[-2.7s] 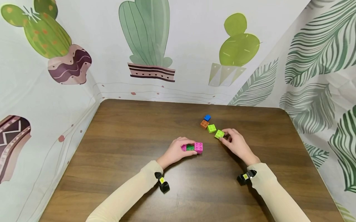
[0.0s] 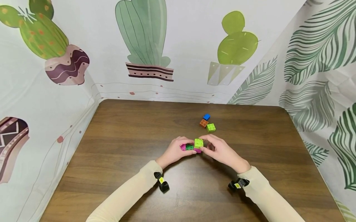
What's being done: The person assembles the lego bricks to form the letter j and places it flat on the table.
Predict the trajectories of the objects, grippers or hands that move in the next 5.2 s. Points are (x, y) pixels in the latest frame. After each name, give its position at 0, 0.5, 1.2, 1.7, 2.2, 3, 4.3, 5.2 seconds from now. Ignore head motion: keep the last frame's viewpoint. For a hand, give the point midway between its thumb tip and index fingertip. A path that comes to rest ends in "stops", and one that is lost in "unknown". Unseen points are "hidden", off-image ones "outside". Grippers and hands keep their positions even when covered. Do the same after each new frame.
right hand: (200, 145) (200, 145) (198, 145) (198, 146) (198, 145) (198, 146) (219, 141) (220, 132)

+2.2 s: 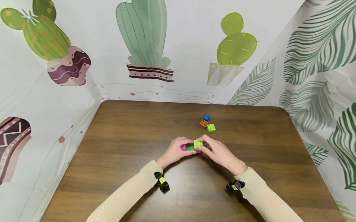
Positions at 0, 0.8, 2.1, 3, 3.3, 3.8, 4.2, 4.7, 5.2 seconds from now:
right hand: (198, 145) (198, 146) (219, 141) (220, 132) (217, 129) (214, 128) (213, 129) (213, 131) (213, 134)

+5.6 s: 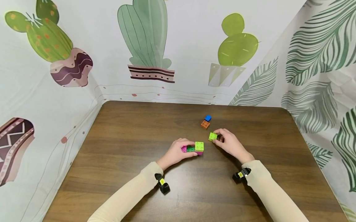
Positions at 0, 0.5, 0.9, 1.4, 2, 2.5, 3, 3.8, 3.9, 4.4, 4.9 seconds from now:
lime green lego brick: (212, 137) (212, 141) (212, 143) (209, 141) (204, 141) (202, 141) stops
right hand: (215, 138) (214, 142) (214, 143) (211, 142) (205, 143) (203, 143) stops

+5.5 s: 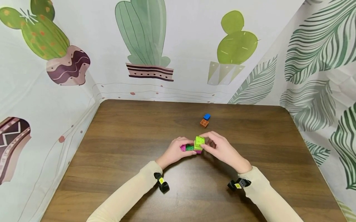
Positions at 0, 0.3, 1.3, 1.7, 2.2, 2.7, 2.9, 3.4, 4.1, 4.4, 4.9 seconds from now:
right hand: (201, 143) (200, 142) (201, 143) (202, 142) (202, 143) (200, 144) (199, 145) (200, 146) (201, 144) (207, 136) (211, 128)

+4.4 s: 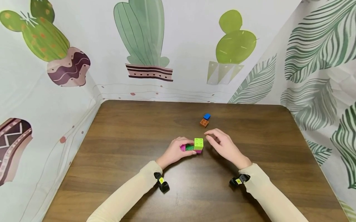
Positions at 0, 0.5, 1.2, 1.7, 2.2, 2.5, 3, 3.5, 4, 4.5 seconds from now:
orange lego brick: (204, 123) (204, 123) (204, 122) (204, 123) (205, 128) (206, 130) (206, 134) (204, 135) (201, 134) (198, 137)
right hand: (207, 136) (211, 128) (206, 121) (205, 123) (205, 128) (206, 131) (206, 135) (205, 137) (203, 135) (200, 138)

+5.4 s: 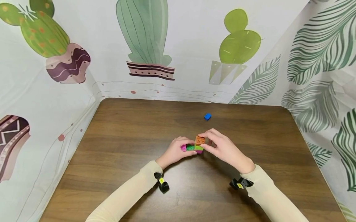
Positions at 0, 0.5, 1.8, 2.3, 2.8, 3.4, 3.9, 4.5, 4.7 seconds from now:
lime green lego brick: (199, 149) (199, 149) (199, 149) (199, 149) (199, 149) (200, 148) (201, 145) (201, 140) (201, 140)
lime green lego brick: (199, 147) (199, 147) (199, 147) (199, 147) (199, 147) (201, 146) (203, 142) (203, 137) (203, 136)
orange lego brick: (200, 141) (200, 141) (200, 141) (200, 141) (200, 141) (202, 140) (204, 135) (204, 130) (203, 130)
right hand: (200, 143) (201, 143) (201, 143) (201, 143) (203, 144) (204, 144) (206, 136) (205, 131) (204, 131)

